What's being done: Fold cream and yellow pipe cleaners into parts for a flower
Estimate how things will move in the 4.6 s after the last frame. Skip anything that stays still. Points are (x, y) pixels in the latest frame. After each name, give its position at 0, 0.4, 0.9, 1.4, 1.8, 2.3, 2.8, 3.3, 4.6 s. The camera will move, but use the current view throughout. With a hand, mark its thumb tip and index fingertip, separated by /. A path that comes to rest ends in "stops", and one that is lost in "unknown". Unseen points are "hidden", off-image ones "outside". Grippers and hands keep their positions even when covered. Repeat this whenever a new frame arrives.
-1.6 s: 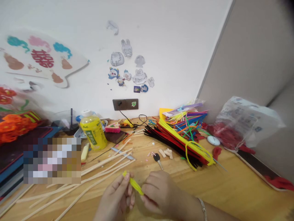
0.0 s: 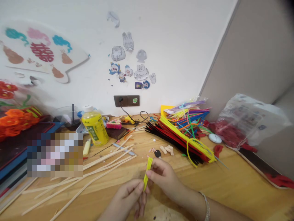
yellow pipe cleaner: (147, 174) (148, 175) (145, 186) (144, 185) stops
left hand: (146, 183)/(147, 196) (147, 184)/(146, 200) (143, 179)/(147, 198) (147, 183)/(143, 202) (149, 191)/(145, 203) (148, 186)/(146, 199) (144, 189)/(146, 188) (144, 191)/(147, 192) (142, 188)/(144, 198)
right hand: (146, 173)/(147, 174) (148, 172)/(151, 178) (147, 183)/(145, 182) (146, 182)/(145, 182) (147, 182)/(146, 183) (148, 183)/(143, 180) (146, 181)/(139, 177) (147, 185)/(138, 180) (144, 181)/(141, 184)

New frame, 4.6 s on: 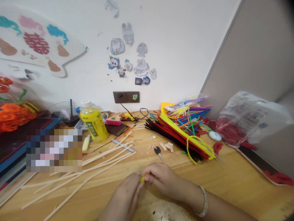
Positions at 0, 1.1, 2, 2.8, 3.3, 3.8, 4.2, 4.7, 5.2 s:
yellow pipe cleaner: (143, 179) (145, 178) (145, 178) (146, 182) (145, 179) (144, 179) (142, 175) (139, 175) (135, 173)
left hand: (142, 184)/(143, 193) (141, 183)/(142, 195) (141, 182)/(141, 195) (144, 184)/(141, 200) (141, 184)/(141, 196) (137, 187)/(139, 197) (140, 175)/(138, 191) (144, 178)/(144, 176) (139, 174)/(134, 189)
right hand: (144, 177)/(141, 180) (145, 181)/(144, 181) (149, 177)/(147, 179) (149, 179)/(151, 187) (149, 176)/(148, 181) (149, 176)/(148, 183) (147, 175)/(148, 181) (143, 182)/(142, 191) (150, 161)/(150, 168)

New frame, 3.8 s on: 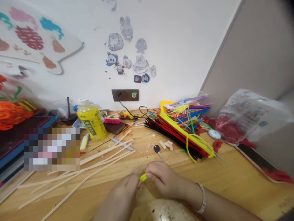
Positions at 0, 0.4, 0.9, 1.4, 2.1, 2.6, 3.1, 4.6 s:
yellow pipe cleaner: (143, 177) (142, 174) (138, 174) (134, 172) (142, 161) stops
yellow pipe cleaner: hidden hidden hidden hidden hidden hidden (179, 126) (132, 150)
left hand: (136, 186)/(139, 195) (139, 173)/(137, 190) (143, 177)/(143, 175) (138, 173)/(133, 188) (133, 171)/(135, 164) (133, 170)/(135, 166) (135, 169)/(135, 161) (111, 151)/(119, 154)
right hand: (148, 174)/(147, 182) (146, 174)/(147, 179) (142, 181)/(141, 190) (149, 160)/(150, 166) (186, 133)/(184, 134) (183, 129)/(181, 129) (179, 129)/(176, 128) (163, 151)/(159, 152)

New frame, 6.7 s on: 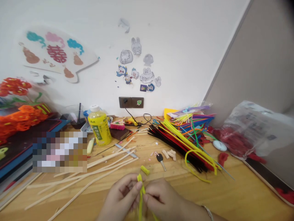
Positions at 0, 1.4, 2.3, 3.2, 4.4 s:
yellow pipe cleaner: (142, 196) (146, 195) (136, 169) (138, 166) (137, 165)
left hand: (143, 182)/(143, 186) (141, 181)/(139, 192) (121, 164)/(121, 170) (120, 164)/(119, 169) (118, 162)/(116, 168)
right hand: (142, 196)/(149, 214) (145, 186)/(146, 201) (153, 167)/(158, 177) (155, 161)/(158, 168) (157, 160)/(161, 172)

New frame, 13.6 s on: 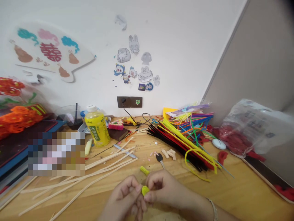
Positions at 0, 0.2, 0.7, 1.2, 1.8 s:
yellow pipe cleaner: (145, 191) (145, 191) (144, 188) stops
left hand: (142, 184)/(138, 195) (144, 182)/(141, 197) (146, 184)/(142, 195) (145, 189)/(145, 194) (140, 186)/(141, 197)
right hand: (144, 201)/(151, 198) (142, 201)/(153, 199) (142, 196)/(149, 200) (143, 189)/(145, 192) (143, 188)/(145, 196)

